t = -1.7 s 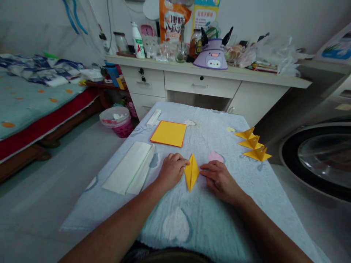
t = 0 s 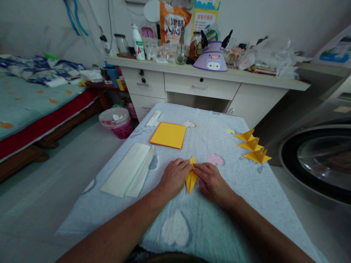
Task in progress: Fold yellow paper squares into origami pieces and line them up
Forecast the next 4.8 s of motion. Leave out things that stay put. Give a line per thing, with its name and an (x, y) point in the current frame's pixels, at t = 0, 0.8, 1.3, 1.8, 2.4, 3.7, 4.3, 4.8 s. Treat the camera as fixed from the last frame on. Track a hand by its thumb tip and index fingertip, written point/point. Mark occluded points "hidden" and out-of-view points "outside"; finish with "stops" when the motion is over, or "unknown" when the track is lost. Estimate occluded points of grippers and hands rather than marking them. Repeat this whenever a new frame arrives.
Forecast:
left hand: (190, 171)/(193, 168) (190, 171)/(194, 166) (191, 173)/(193, 168) (191, 173)/(194, 168) (190, 174)/(192, 170) (189, 178)/(190, 177) (184, 171)/(189, 171) (187, 170)/(184, 168)
right hand: (202, 182)/(190, 170) (199, 171)/(191, 166) (199, 172)/(191, 166) (198, 170)/(189, 163) (200, 172)/(192, 157) (195, 170)/(189, 160) (202, 164)/(199, 161) (197, 171)/(201, 172)

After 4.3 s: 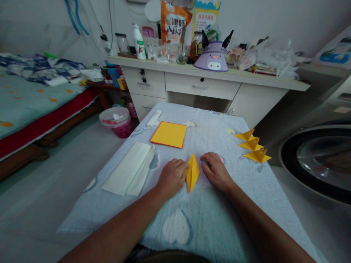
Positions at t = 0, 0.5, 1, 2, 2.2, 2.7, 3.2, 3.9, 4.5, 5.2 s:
folded yellow origami paper: (192, 173) (192, 174) (194, 170) (193, 169) (193, 168) (193, 168) (194, 167) (197, 163) (195, 163) (194, 165)
left hand: (185, 170)/(189, 171) (187, 170)/(184, 167) (191, 167)/(188, 167) (190, 164)/(189, 155) (190, 163)/(188, 161) (191, 164)/(187, 162) (191, 165)/(187, 162) (189, 167)/(189, 165) (189, 166)/(188, 163) (189, 163)/(189, 159)
right hand: (203, 163)/(199, 160) (198, 170)/(201, 172) (199, 169)/(199, 167) (200, 169)/(199, 161) (201, 168)/(200, 164) (197, 171)/(200, 175) (198, 168)/(201, 173) (197, 168)/(201, 173) (197, 168)/(202, 170) (202, 166)/(200, 166)

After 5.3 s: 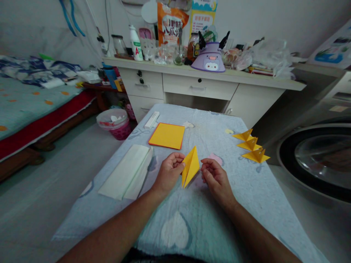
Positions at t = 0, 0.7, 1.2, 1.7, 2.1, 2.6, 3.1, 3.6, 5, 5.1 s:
folded yellow origami paper: (191, 166) (192, 173) (196, 172) (196, 171) (197, 173) (198, 174) (198, 176) (197, 178) (196, 170) (196, 171)
left hand: (186, 164)/(185, 159) (189, 167)/(191, 162) (201, 188)/(197, 162) (190, 177)/(196, 170) (190, 178)/(196, 176) (193, 179)/(196, 179) (191, 181)/(196, 179) (192, 180)/(194, 177) (198, 176)/(195, 173) (198, 176)/(195, 173)
right hand: (203, 169)/(201, 163) (200, 175)/(194, 170) (201, 174)/(198, 173) (201, 177)/(197, 175) (202, 175)/(197, 162) (202, 177)/(195, 164) (200, 179)/(196, 167) (200, 179)/(198, 176) (197, 174)/(196, 176) (197, 175)/(195, 174)

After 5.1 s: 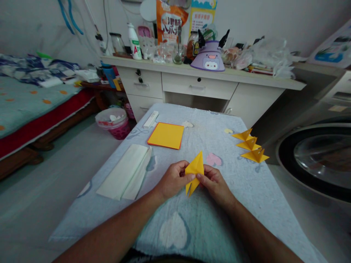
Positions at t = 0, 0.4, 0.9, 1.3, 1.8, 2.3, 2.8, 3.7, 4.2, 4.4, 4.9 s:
folded yellow origami paper: (195, 171) (197, 180) (196, 173) (186, 168) (191, 178) (189, 179) (189, 183) (191, 167) stops
left hand: (197, 176)/(194, 172) (198, 183)/(195, 182) (192, 180)/(194, 176) (184, 163)/(180, 158) (196, 173)/(192, 167) (190, 173)/(189, 158) (190, 175)/(191, 172) (189, 182)/(192, 177) (190, 182)/(194, 176) stops
right hand: (196, 175)/(194, 174) (197, 173)/(197, 174) (208, 164)/(209, 168) (196, 177)/(200, 180) (196, 175)/(196, 180) (192, 175)/(193, 179) (194, 177)/(194, 170) (195, 176)/(188, 169) (197, 176)/(190, 169) (198, 175)/(191, 168) (200, 175)/(191, 165)

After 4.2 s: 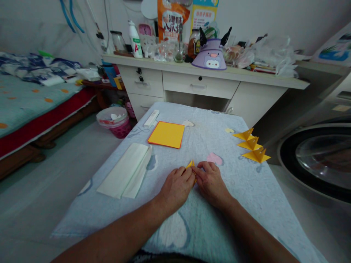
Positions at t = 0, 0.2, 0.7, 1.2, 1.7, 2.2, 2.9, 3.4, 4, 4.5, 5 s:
folded yellow origami paper: (191, 166) (191, 166) (191, 167) (192, 170) (192, 169) (192, 169) (190, 174) (189, 173) (189, 177) stops
left hand: (191, 181)/(194, 176) (192, 181)/(195, 175) (192, 182)/(196, 175) (191, 182)/(195, 176) (191, 182)/(193, 178) (190, 183)/(194, 181) (184, 191)/(192, 182) (187, 192)/(193, 185) (186, 191)/(188, 189) (187, 184)/(190, 181) (188, 184)/(192, 181)
right hand: (197, 175)/(190, 168) (199, 174)/(191, 167) (200, 175)/(192, 164) (200, 177)/(190, 164) (198, 176)/(190, 163) (199, 173)/(194, 158) (195, 178)/(190, 165) (190, 173)/(191, 160) (191, 168)/(195, 152) (191, 161)/(198, 146) (193, 157)/(196, 142)

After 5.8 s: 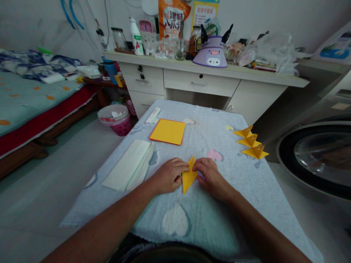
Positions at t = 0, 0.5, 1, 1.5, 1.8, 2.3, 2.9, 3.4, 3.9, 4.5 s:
left hand: (180, 177)/(191, 172) (180, 178)/(191, 172) (188, 175)/(189, 174) (188, 169)/(186, 171) (188, 169)/(186, 170) (183, 165)/(184, 165) (188, 170)/(185, 166) (186, 170)/(185, 165) (189, 172)/(187, 167) (194, 169)/(192, 172)
right hand: (201, 177)/(193, 172) (195, 178)/(191, 174) (199, 172)/(196, 174) (200, 170)/(199, 173) (200, 170)/(200, 171) (195, 170)/(193, 172) (194, 170)/(196, 165) (201, 171)/(201, 163) (196, 171)/(198, 165) (192, 175)/(194, 178)

